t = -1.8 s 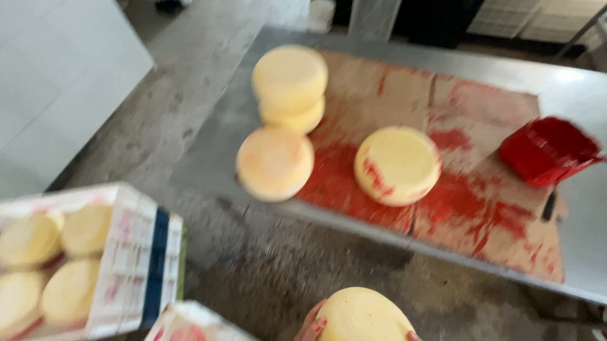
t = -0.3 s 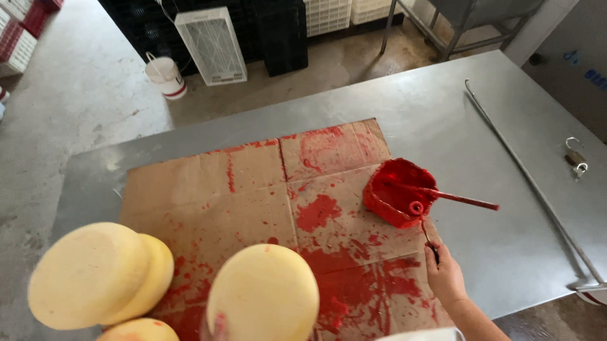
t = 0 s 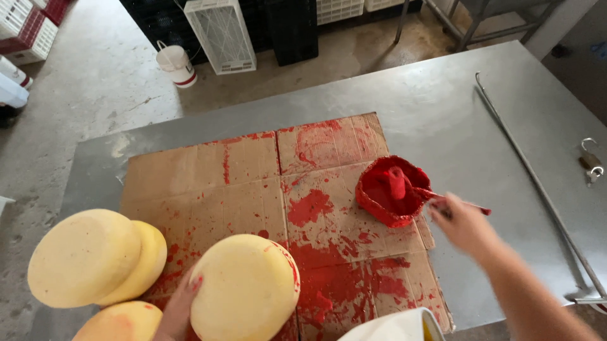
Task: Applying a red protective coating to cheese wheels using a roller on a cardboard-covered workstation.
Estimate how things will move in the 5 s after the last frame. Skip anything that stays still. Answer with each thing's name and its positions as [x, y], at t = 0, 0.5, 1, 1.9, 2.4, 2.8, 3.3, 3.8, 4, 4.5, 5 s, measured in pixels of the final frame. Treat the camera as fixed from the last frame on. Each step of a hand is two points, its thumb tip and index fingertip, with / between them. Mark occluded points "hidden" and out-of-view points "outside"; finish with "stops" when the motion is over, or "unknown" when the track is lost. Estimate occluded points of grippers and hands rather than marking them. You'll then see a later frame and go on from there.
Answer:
small red paint roller with black handle: [415, 189] [400, 191] [386, 193] [424, 188] [406, 191] [394, 200] [278, 285] [267, 303] [231, 276] [230, 282] [231, 290]
left hand: [200, 278]/[207, 262] [208, 279]/[190, 268] [208, 278]/[192, 268] [208, 279]/[192, 269] [208, 278]/[191, 268] [211, 276]/[193, 267] [178, 337]/[179, 316] outside outside/[182, 340] outside outside/[199, 334]
right hand: [431, 214]/[430, 210] [392, 193]/[392, 196] [402, 186]/[410, 196] [429, 211]/[428, 208] [421, 209]/[410, 207] [410, 220]/[400, 217] [312, 291]/[301, 284] [301, 307]/[297, 295] [261, 286]/[257, 269] [277, 294]/[263, 282] [282, 322]/[249, 291]

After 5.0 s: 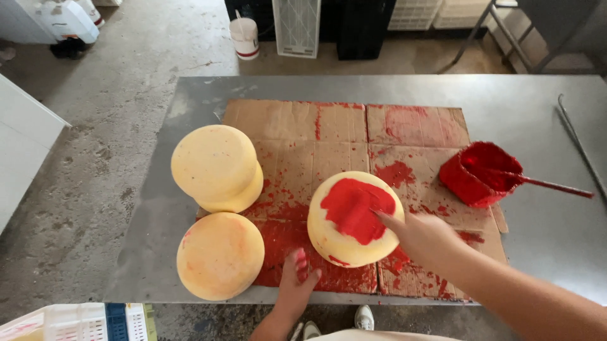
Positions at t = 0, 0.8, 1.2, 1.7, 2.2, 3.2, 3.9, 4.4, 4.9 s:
yellow cheese wheel: [356, 217] [358, 219] [361, 222] [358, 230] [358, 231] [362, 235] stops
small red paint roller with black handle: [368, 209] [397, 182] [383, 175] [372, 174] [374, 189] [393, 206] [376, 184] [398, 192] [424, 226]
left hand: [316, 271]/[302, 252] [349, 259]/[310, 203] [361, 263]/[314, 208] [388, 290]/[322, 260] [372, 276]/[309, 231] [380, 281]/[313, 241] [389, 280]/[317, 247] [397, 275]/[326, 256] [387, 283]/[322, 254]
right hand: [408, 245]/[379, 215] [421, 195]/[418, 198] [405, 190]/[401, 188] [397, 186]/[384, 180] [411, 211]/[392, 194] [432, 228]/[413, 208] [403, 196]/[393, 193] [425, 209]/[412, 202] [458, 258]/[438, 233]

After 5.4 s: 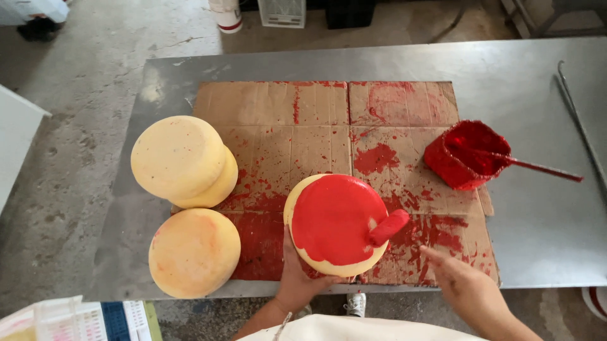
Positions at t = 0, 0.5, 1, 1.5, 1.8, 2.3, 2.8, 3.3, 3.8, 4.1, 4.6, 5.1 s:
yellow cheese wheel: [339, 224] [336, 223] [332, 211] [333, 209] [332, 209] [335, 211] [338, 218] [338, 219] [339, 220] [338, 222] stops
small red paint roller with black handle: [404, 233] [410, 212] [370, 154] [392, 195] [369, 168] [356, 162] [383, 189] [387, 195] [410, 229] [365, 176] [385, 193] [405, 232]
left hand: [340, 279]/[287, 223] [312, 267]/[293, 197] [321, 262]/[288, 224] [322, 255]/[288, 226] [319, 255]/[276, 211] [343, 262]/[286, 220] [346, 306]/[307, 258] [325, 282]/[284, 236] [332, 269]/[289, 217] [341, 299]/[288, 239] [330, 307]/[291, 245] [320, 310]/[292, 245]
right hand: [433, 269]/[422, 244] [399, 237]/[393, 228] [385, 180]/[379, 160] [413, 215]/[400, 200] [391, 189]/[379, 179] [379, 178]/[365, 169] [411, 213]/[390, 194] [414, 212]/[398, 195] [433, 251]/[419, 235] [388, 200]/[378, 186] [404, 222]/[394, 205] [416, 260]/[408, 238]

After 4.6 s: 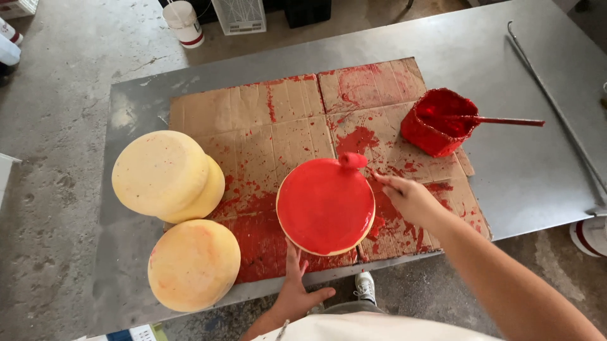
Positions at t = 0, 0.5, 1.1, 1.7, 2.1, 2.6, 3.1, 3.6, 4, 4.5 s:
small red paint roller with black handle: [366, 169] [391, 201] [372, 175] [324, 263] [380, 248] [388, 241] [396, 223] [420, 229] [399, 227] [392, 224]
left hand: [333, 286]/[286, 236] [324, 291]/[286, 236] [322, 290]/[287, 236] [308, 288]/[285, 240] [300, 294]/[277, 250] [312, 289]/[284, 243] [319, 287]/[290, 239] [320, 288]/[293, 240] [319, 291]/[292, 243] [320, 294]/[294, 246]
right hand: [388, 192]/[377, 179] [406, 226]/[396, 207] [395, 210]/[383, 184] [353, 276]/[338, 271] [417, 257]/[400, 259] [418, 266]/[401, 256] [420, 244]/[405, 239] [440, 261]/[434, 261] [424, 254]/[419, 239] [422, 243]/[414, 230]

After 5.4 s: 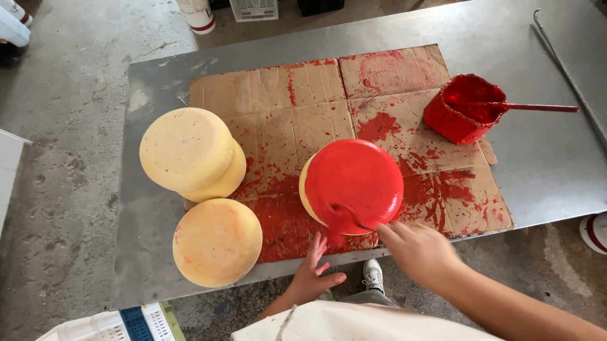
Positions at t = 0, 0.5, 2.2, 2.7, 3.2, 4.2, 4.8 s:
small red paint roller with black handle: [352, 223] [321, 205] hidden [495, 90] [509, 93] [490, 113] [394, 168]
right hand: [395, 244]/[377, 222] [368, 233]/[348, 206] [460, 97]/[454, 102] [518, 100]/[514, 98] [525, 112]/[519, 108] [505, 134]/[502, 133] [414, 180]/[400, 178]

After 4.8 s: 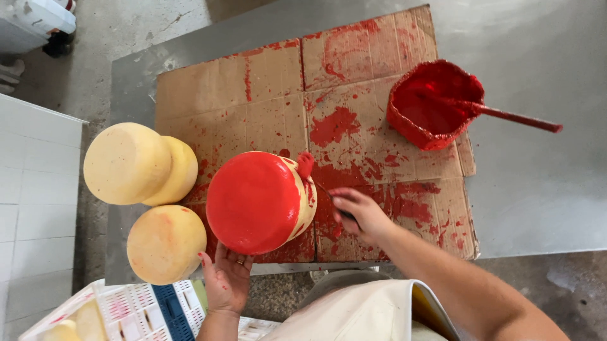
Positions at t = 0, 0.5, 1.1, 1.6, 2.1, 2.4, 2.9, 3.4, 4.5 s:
small red paint roller with black handle: [319, 186] [328, 199] [325, 191] [315, 175] [325, 192] [332, 216] [334, 200] [331, 206] [334, 208]
left hand: [198, 250]/[228, 231] [213, 262]/[240, 241] [216, 268]/[242, 247] [210, 267]/[240, 249] [205, 265]/[238, 249] [203, 261]/[240, 249] [224, 270]/[269, 253] [216, 270]/[258, 259] [211, 262]/[257, 257]
right hand: [338, 202]/[328, 196] [348, 219]/[341, 212] [344, 211]/[336, 205] [339, 197]/[331, 192] [345, 213]/[337, 207] [349, 235]/[343, 231] [354, 218]/[347, 215] [354, 228]/[348, 222] [348, 227]/[343, 225]

